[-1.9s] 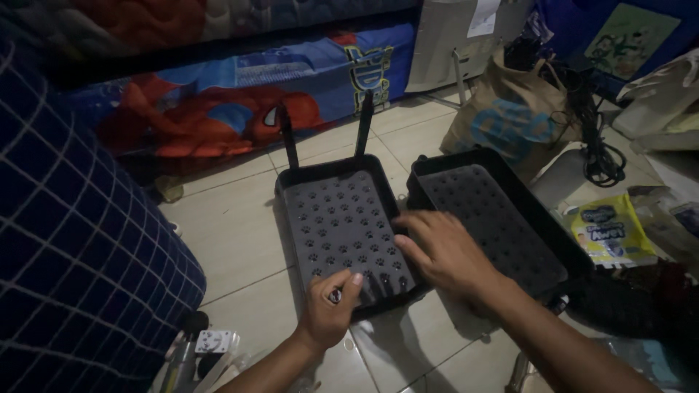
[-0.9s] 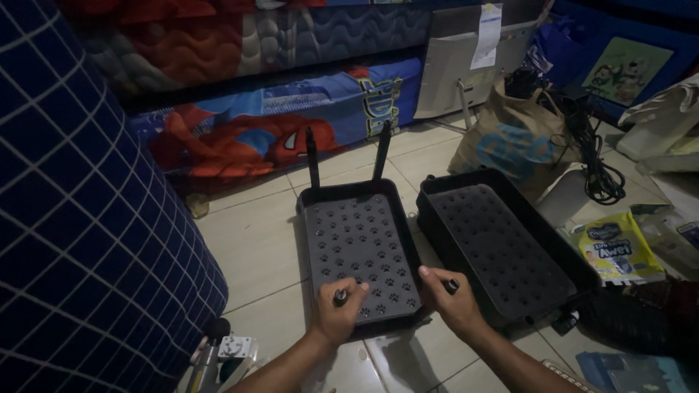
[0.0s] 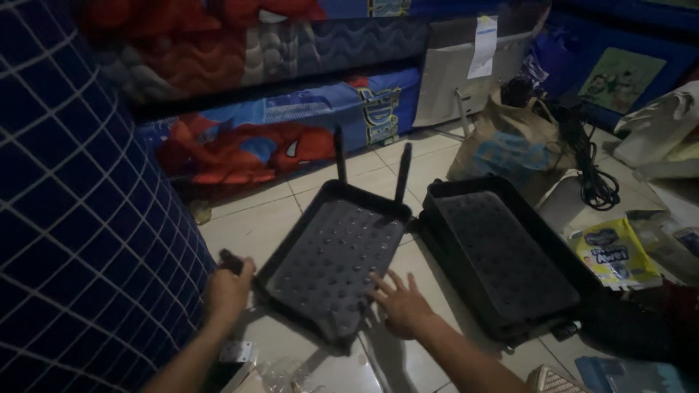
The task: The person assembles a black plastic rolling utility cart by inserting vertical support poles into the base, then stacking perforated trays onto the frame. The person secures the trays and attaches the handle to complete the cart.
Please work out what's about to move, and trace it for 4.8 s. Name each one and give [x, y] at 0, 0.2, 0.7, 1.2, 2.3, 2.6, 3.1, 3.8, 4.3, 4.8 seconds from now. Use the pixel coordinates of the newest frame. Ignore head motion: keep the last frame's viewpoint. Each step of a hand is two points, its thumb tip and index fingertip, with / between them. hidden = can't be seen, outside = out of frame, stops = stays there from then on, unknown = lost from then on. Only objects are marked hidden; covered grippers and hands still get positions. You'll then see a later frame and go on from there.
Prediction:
black wheeled cart base with poles: [332, 262] [325, 271] [371, 288] [369, 293] [371, 311] [374, 315] [368, 314] [354, 321] [346, 296] [333, 287]
black paw-print perforated tray: [506, 253] [506, 253] [506, 253] [506, 253] [551, 200] [557, 122] [439, 213] [359, 185] [387, 123] [447, 129]
left hand: [252, 259]/[244, 273] [233, 261]/[230, 278] [290, 234]/[257, 221] [244, 277]/[281, 309] [255, 278]/[267, 332] [246, 267]/[272, 296] [277, 235]/[278, 229] [268, 293]/[262, 309] [240, 266]/[246, 282] [215, 251]/[230, 266]
right hand: [388, 320]/[367, 287] [358, 334]/[348, 320] [341, 352]/[344, 333] [470, 272]/[463, 276] [534, 263]/[542, 248] [537, 262]/[541, 250] [499, 334]/[501, 326] [452, 266]/[448, 259] [477, 257]/[487, 243] [485, 265]/[497, 256]

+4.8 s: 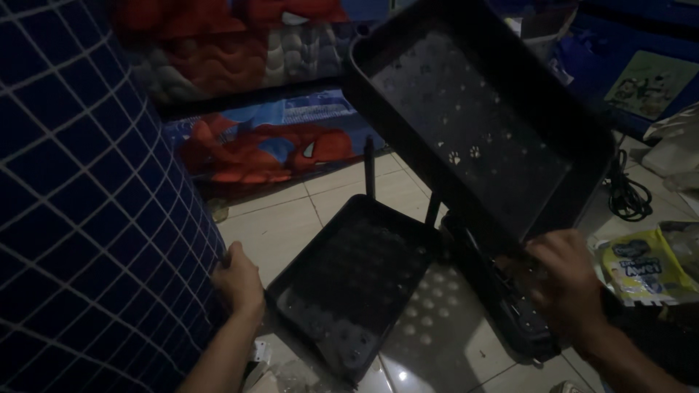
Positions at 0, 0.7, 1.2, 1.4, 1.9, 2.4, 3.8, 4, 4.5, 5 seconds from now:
black wheeled cart base with poles: [352, 284] [381, 264] [387, 266] [387, 266] [344, 252] [332, 250] [394, 302] stops
black paw-print perforated tray: [475, 126] [457, 141] [475, 148] [483, 140] [452, 210] [417, 214] [410, 198] [413, 201] [388, 193] [391, 188]
left hand: [236, 244]/[249, 259] [347, 296]/[344, 310] [384, 301]/[371, 317] [382, 294]/[372, 315] [381, 297]/[382, 301] [332, 273]/[358, 276] [344, 259]/[356, 260] [346, 259]/[356, 259] [319, 238]/[334, 246] [322, 236]/[337, 245]
right hand: [509, 266]/[522, 257] [463, 241]/[466, 232] [481, 237]/[492, 236] [472, 237]/[485, 243] [360, 262]/[393, 273] [342, 294]/[359, 291] [492, 254]/[496, 265] [493, 256]/[495, 267] [460, 249]/[469, 245] [416, 240]/[407, 187]

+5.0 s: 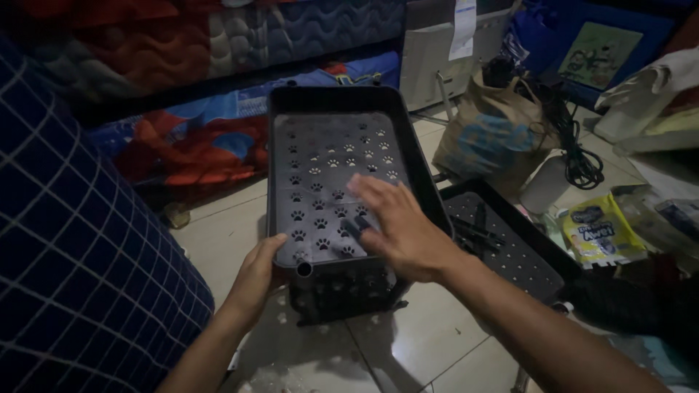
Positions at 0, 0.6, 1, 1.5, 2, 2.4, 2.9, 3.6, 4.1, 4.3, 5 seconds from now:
black wheeled cart base with poles: [344, 295] [344, 295] [344, 295] [332, 306] [280, 277] [297, 303] [339, 294] [305, 302] [336, 304] [344, 302] [348, 289]
black paw-print perforated tray: [344, 180] [345, 188] [344, 182] [342, 182] [342, 191] [341, 195] [346, 185] [331, 187] [344, 182] [347, 175] [358, 173]
left hand: [278, 236]/[297, 244] [305, 192]/[272, 168] [355, 214]/[339, 203] [286, 200]/[256, 180] [341, 242]/[306, 248] [233, 174]/[191, 170] [298, 233]/[281, 228] [242, 201]/[227, 210] [290, 253]/[274, 246] [301, 251]/[283, 242] [308, 258]/[291, 241]
right hand: [367, 234]/[358, 178] [347, 269]/[356, 236] [346, 296]/[352, 231] [371, 268]/[374, 244] [437, 210]/[450, 221] [365, 298]/[367, 246] [444, 207]/[458, 170] [374, 227]/[412, 201] [447, 231]/[427, 240] [446, 213]/[426, 221] [455, 191]/[435, 227]

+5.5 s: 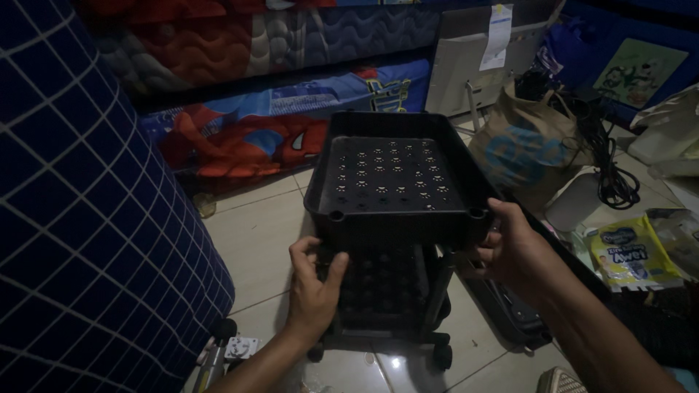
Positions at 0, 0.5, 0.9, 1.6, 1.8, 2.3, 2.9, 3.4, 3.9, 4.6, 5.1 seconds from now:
black wheeled cart base with poles: [382, 289] [383, 289] [378, 296] [372, 302] [374, 301] [375, 307] [375, 307] [382, 311] [320, 291] [366, 290] [368, 292]
black paw-print perforated tray: [393, 175] [388, 175] [389, 180] [393, 186] [393, 185] [396, 193] [388, 184] [387, 181] [373, 185] [388, 196] [387, 196]
left hand: [340, 256]/[319, 240] [342, 248]/[323, 245] [337, 248]/[319, 245] [338, 253]/[315, 248] [338, 256]/[313, 250] [353, 122]/[343, 143] [392, 189]/[376, 186] [412, 232]/[384, 220] [317, 205]/[296, 190] [290, 195]/[271, 150] [328, 198]/[274, 166]
right hand: [491, 200]/[472, 217] [486, 203]/[461, 232] [481, 217]/[458, 252] [476, 229]/[471, 260] [480, 241]/[472, 266] [491, 164]/[485, 116] [378, 290]/[401, 217] [429, 227]/[431, 217] [350, 308]/[357, 241] [431, 274]/[426, 241] [430, 307]/[432, 289]

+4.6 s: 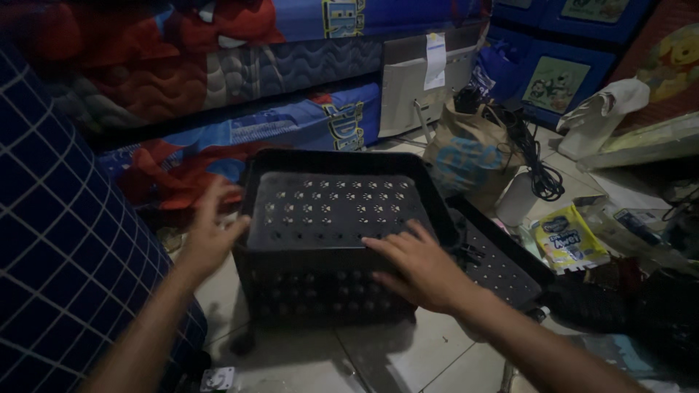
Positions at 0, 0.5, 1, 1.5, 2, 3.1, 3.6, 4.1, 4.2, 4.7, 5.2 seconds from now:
black wheeled cart base with poles: [325, 295] [330, 297] [362, 314] [354, 291] [356, 305] stops
black paw-print perforated tray: [339, 207] [339, 206] [343, 213] [339, 207] [344, 210] [362, 201] [368, 213] stops
black support pole: hidden hidden hidden hidden hidden [448, 256] [454, 200] [309, 196] [279, 209] [273, 222] [299, 244]
black support pole: hidden hidden hidden hidden hidden [470, 254] [472, 184] [406, 173] [418, 174] [442, 174] [439, 193]
left hand: [249, 216]/[227, 175] [286, 214]/[233, 190] [294, 243]/[304, 201] [275, 229]/[291, 207] [274, 232]/[285, 212] [347, 258]/[322, 282] [353, 211]/[338, 199] [308, 188]/[308, 182] [285, 196]/[270, 188] [281, 209]/[290, 225] [314, 246]/[313, 254]
right hand: [384, 273]/[378, 244] [386, 304]/[386, 286] [391, 285]/[406, 264] [471, 258]/[474, 252] [460, 278]/[463, 274] [468, 294]/[478, 285] [469, 234]/[472, 225] [421, 216]/[416, 214] [425, 212]/[420, 196] [426, 218]/[419, 196] [427, 244]/[423, 221]

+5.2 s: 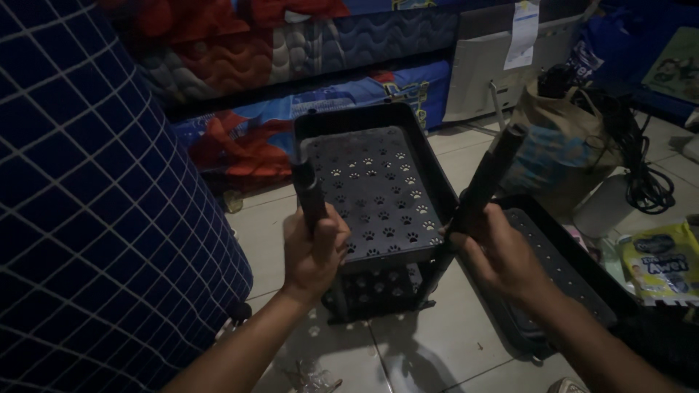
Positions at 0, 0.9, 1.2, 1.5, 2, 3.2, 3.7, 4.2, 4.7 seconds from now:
black wheeled cart base with poles: [377, 289] [377, 289] [377, 289] [377, 289] [377, 289] [349, 273] [372, 268] [365, 241] [332, 261]
black paw-print perforated tray: [369, 188] [369, 188] [369, 188] [369, 188] [369, 188] [377, 178] [357, 177] [327, 172] [322, 169]
black support pole: [319, 221] [338, 239] [342, 235] [336, 224] [341, 223] [247, 188] [231, 122] [219, 106] [283, 115]
black support pole: [483, 186] [493, 204] [482, 223] [492, 189] [490, 196] [345, 229] [288, 195] [256, 173] [232, 142]
left hand: [329, 224]/[334, 233] [372, 83]/[348, 59] [409, 127]/[382, 155] [372, 178]/[360, 206] [365, 222]/[360, 244] [272, 184]/[265, 190] [304, 199]/[272, 178] [276, 200]/[276, 192] [248, 179]/[226, 183]
right hand: [462, 241]/[461, 215] [510, 73]/[492, 71] [460, 122]/[454, 135] [461, 166]/[468, 197] [445, 201]/[456, 224] [376, 288]/[378, 242] [391, 237]/[388, 206] [427, 189]/[426, 154] [376, 250]/[370, 219]

